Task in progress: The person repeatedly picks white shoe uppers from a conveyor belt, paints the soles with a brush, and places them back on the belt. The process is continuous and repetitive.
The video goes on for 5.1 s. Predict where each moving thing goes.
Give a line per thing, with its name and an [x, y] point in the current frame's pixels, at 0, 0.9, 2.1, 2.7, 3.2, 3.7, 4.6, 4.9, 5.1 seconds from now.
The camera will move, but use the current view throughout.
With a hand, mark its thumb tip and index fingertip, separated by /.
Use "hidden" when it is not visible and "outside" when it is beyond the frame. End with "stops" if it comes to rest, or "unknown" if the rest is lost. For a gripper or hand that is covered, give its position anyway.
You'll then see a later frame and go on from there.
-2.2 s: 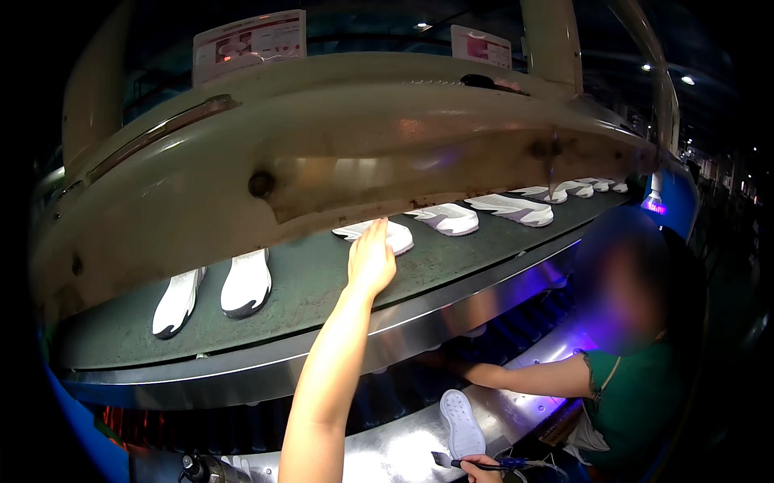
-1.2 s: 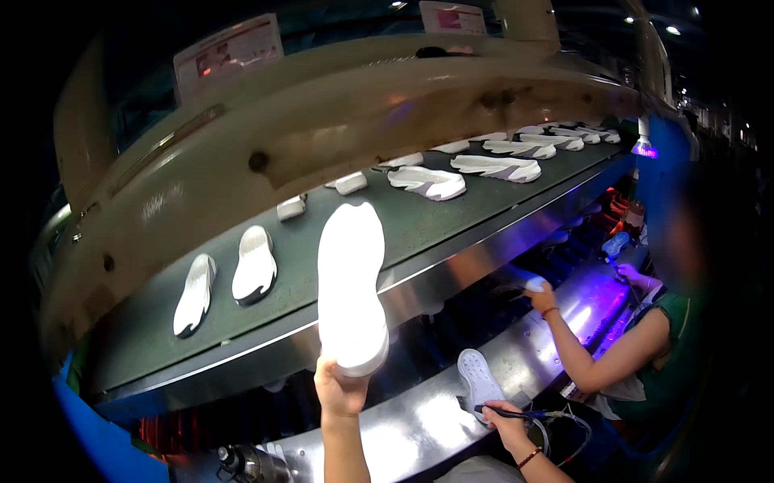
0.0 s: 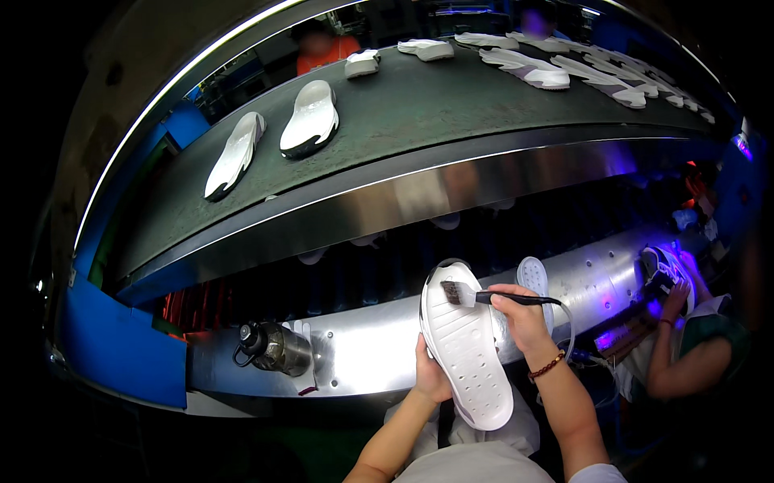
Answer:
black-handled glue brush: [493, 297] [507, 327] [523, 350] [523, 355] [500, 390] [509, 377] [551, 394] [557, 394] [548, 393]
white shoe sole with black toe: [466, 344] [461, 353] [412, 299] [404, 280] [394, 272] [402, 261] [489, 353] [480, 366] [478, 368]
left hand: [421, 332]/[469, 323] [417, 332]/[471, 319] [350, 312]/[425, 264] [340, 308]/[403, 248] [384, 347]/[454, 290] [381, 354]/[460, 284] [455, 369]/[482, 355] [446, 371]/[470, 362] [427, 368]/[461, 366]
right hand: [494, 299]/[489, 288] [489, 344]/[487, 330] [513, 373]/[505, 358] [522, 371]/[516, 353] [497, 399]/[491, 380] [507, 399]/[501, 382] [543, 403]/[526, 406] [548, 397]/[532, 400] [542, 403]/[529, 402]

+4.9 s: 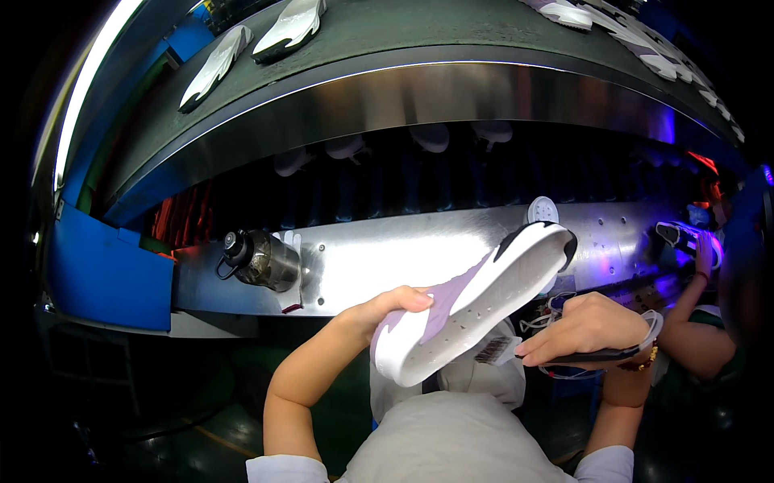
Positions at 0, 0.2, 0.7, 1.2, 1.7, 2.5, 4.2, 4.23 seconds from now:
black-handled glue brush: [556, 355] [546, 352] [542, 325] [498, 309] [493, 380] [505, 362] [524, 351] [528, 354]
white shoe sole with black toe: [474, 304] [471, 309] [452, 298] [443, 274] [418, 262] [400, 237] [520, 213] [522, 222]
left hand: [433, 303]/[463, 299] [413, 296]/[453, 302] [373, 267]/[428, 282] [394, 241]/[452, 229] [363, 238]/[431, 218] [322, 227]/[407, 186] [422, 283]/[463, 252] [433, 285]/[469, 259]
right hand: [546, 356]/[527, 356] [538, 362]/[524, 357] [532, 347]/[526, 333] [490, 316]/[488, 300] [476, 375]/[468, 363] [492, 374]/[489, 358] [504, 363]/[492, 353] [508, 366]/[495, 356]

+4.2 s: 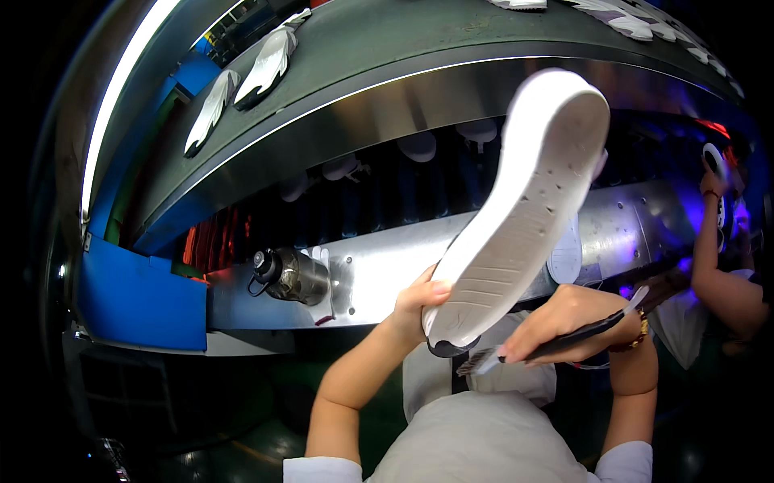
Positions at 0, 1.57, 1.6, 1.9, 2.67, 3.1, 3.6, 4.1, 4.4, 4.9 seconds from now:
black-handled glue brush: [544, 347] [584, 310] [585, 307] [532, 297] [606, 257] [577, 279] [572, 281] [593, 261] [615, 262] [558, 243]
white shoe sole with black toe: [522, 217] [484, 297] [484, 294] [496, 268] [384, 40] [342, 29] stops
white shoe sole with black toe: [520, 4] [520, 4] [520, 4] [520, 4] [520, 4] [520, 4] outside [510, 14] [493, 153] [511, 258]
left hand: [445, 286]/[483, 258] [434, 309]/[440, 310] [432, 309]/[438, 309] [443, 285]/[475, 288] [318, 79]/[371, 48] outside [501, 26]/[485, 15] [463, 105]/[439, 83] [409, 233]/[480, 192] [455, 244]/[514, 244]
right hand: [526, 360]/[510, 350] [579, 327]/[566, 318] [580, 322]/[568, 312] [530, 311]/[519, 291] [612, 258]/[607, 249] [572, 297]/[571, 286] [559, 295]/[559, 287] [591, 261]/[592, 253] [615, 262]/[616, 254] [560, 245]/[555, 234]

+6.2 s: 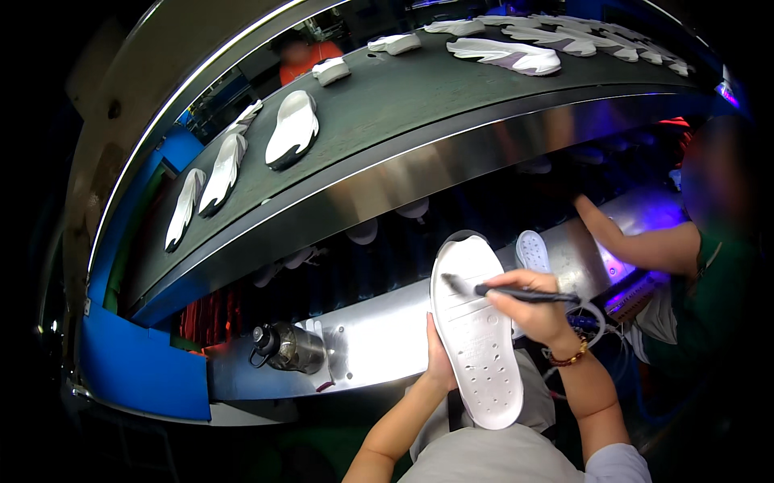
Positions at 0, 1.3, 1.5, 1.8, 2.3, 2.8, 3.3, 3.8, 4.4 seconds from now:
black-handled glue brush: [508, 292] [532, 353] [530, 343] [532, 342] [529, 360] [530, 350] [560, 358] [555, 344] [574, 322]
white shoe sole with black toe: [475, 330] [431, 278] [422, 269] [421, 254] [422, 237] [436, 227] [503, 239] [517, 295] [503, 323]
left hand: [426, 311]/[479, 297] [369, 287]/[436, 247] [357, 282]/[425, 236] [359, 289]/[426, 229] [382, 321]/[461, 252] [388, 307]/[465, 244] [444, 301]/[480, 276] [479, 309]/[496, 314] [454, 311]/[481, 320]
right hand: [493, 302]/[488, 291] [519, 367]/[510, 353] [522, 359]/[515, 343] [532, 358]/[528, 337] [522, 377]/[516, 359] [526, 369]/[519, 352] [546, 380]/[533, 373] [547, 358]/[534, 353] [568, 336]/[557, 327]

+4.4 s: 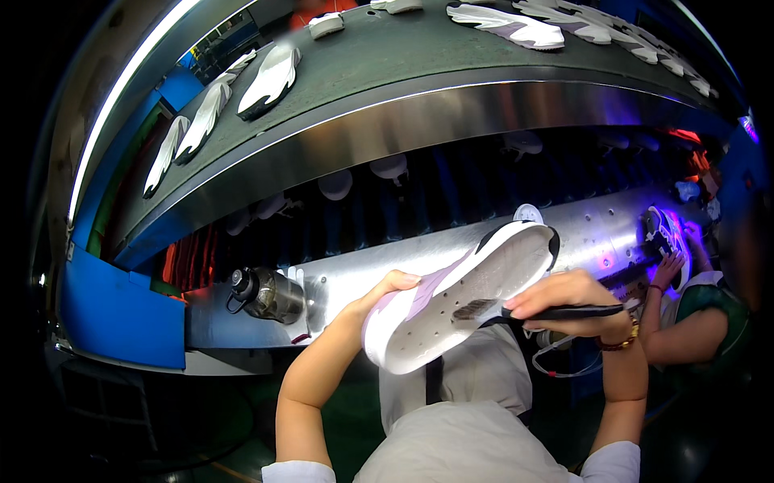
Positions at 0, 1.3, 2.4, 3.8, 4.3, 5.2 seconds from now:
black-handled glue brush: [538, 313] [492, 285] [507, 322] [510, 329] [542, 313] [569, 313]
white shoe sole with black toe: [460, 297] [451, 280] [404, 237] [441, 180] [515, 244] [500, 276]
left hand: [411, 276]/[443, 289] [400, 244]/[456, 234] [335, 224]/[391, 191] [381, 267]/[431, 223] [465, 262]/[493, 273] [456, 281]/[461, 299]
right hand: [528, 326]/[517, 314] [482, 289]/[479, 274] [496, 334]/[494, 317] [495, 347]/[485, 334] [528, 333]/[515, 324] [564, 319]/[546, 319]

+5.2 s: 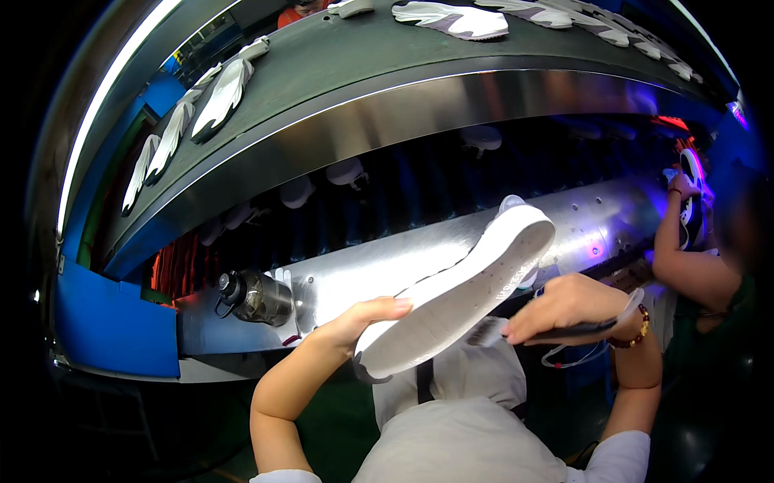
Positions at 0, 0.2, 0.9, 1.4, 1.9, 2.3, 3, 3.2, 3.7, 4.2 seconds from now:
black-handled glue brush: [542, 333] [539, 321] [532, 252] [525, 308] [544, 269] [545, 274] [555, 256] [579, 259] [498, 249] [485, 225]
white shoe sole with black toe: [457, 296] [456, 294] [466, 281] [447, 212] [278, 57] stops
white shoe sole with black toe: [452, 21] [452, 21] [452, 21] [452, 21] [452, 21] [448, 17] [438, 72] [434, 167] [457, 273] [467, 279]
left hand: [410, 301]/[425, 315] [404, 308]/[415, 317] [410, 290]/[443, 295] [369, 258]/[409, 238] [353, 31]/[379, 43] [495, 55]/[480, 20] [408, 144]/[428, 124] [354, 246]/[421, 191] [396, 259]/[459, 250] [417, 262]/[466, 253]
right hand: [536, 340]/[515, 340] [531, 331]/[516, 327] [524, 258]/[518, 248] [530, 315]/[524, 303] [549, 270]/[546, 261] [545, 280]/[547, 266] [560, 260]/[561, 250] [583, 266]/[585, 253] [499, 249]/[494, 239] [477, 224]/[475, 217]

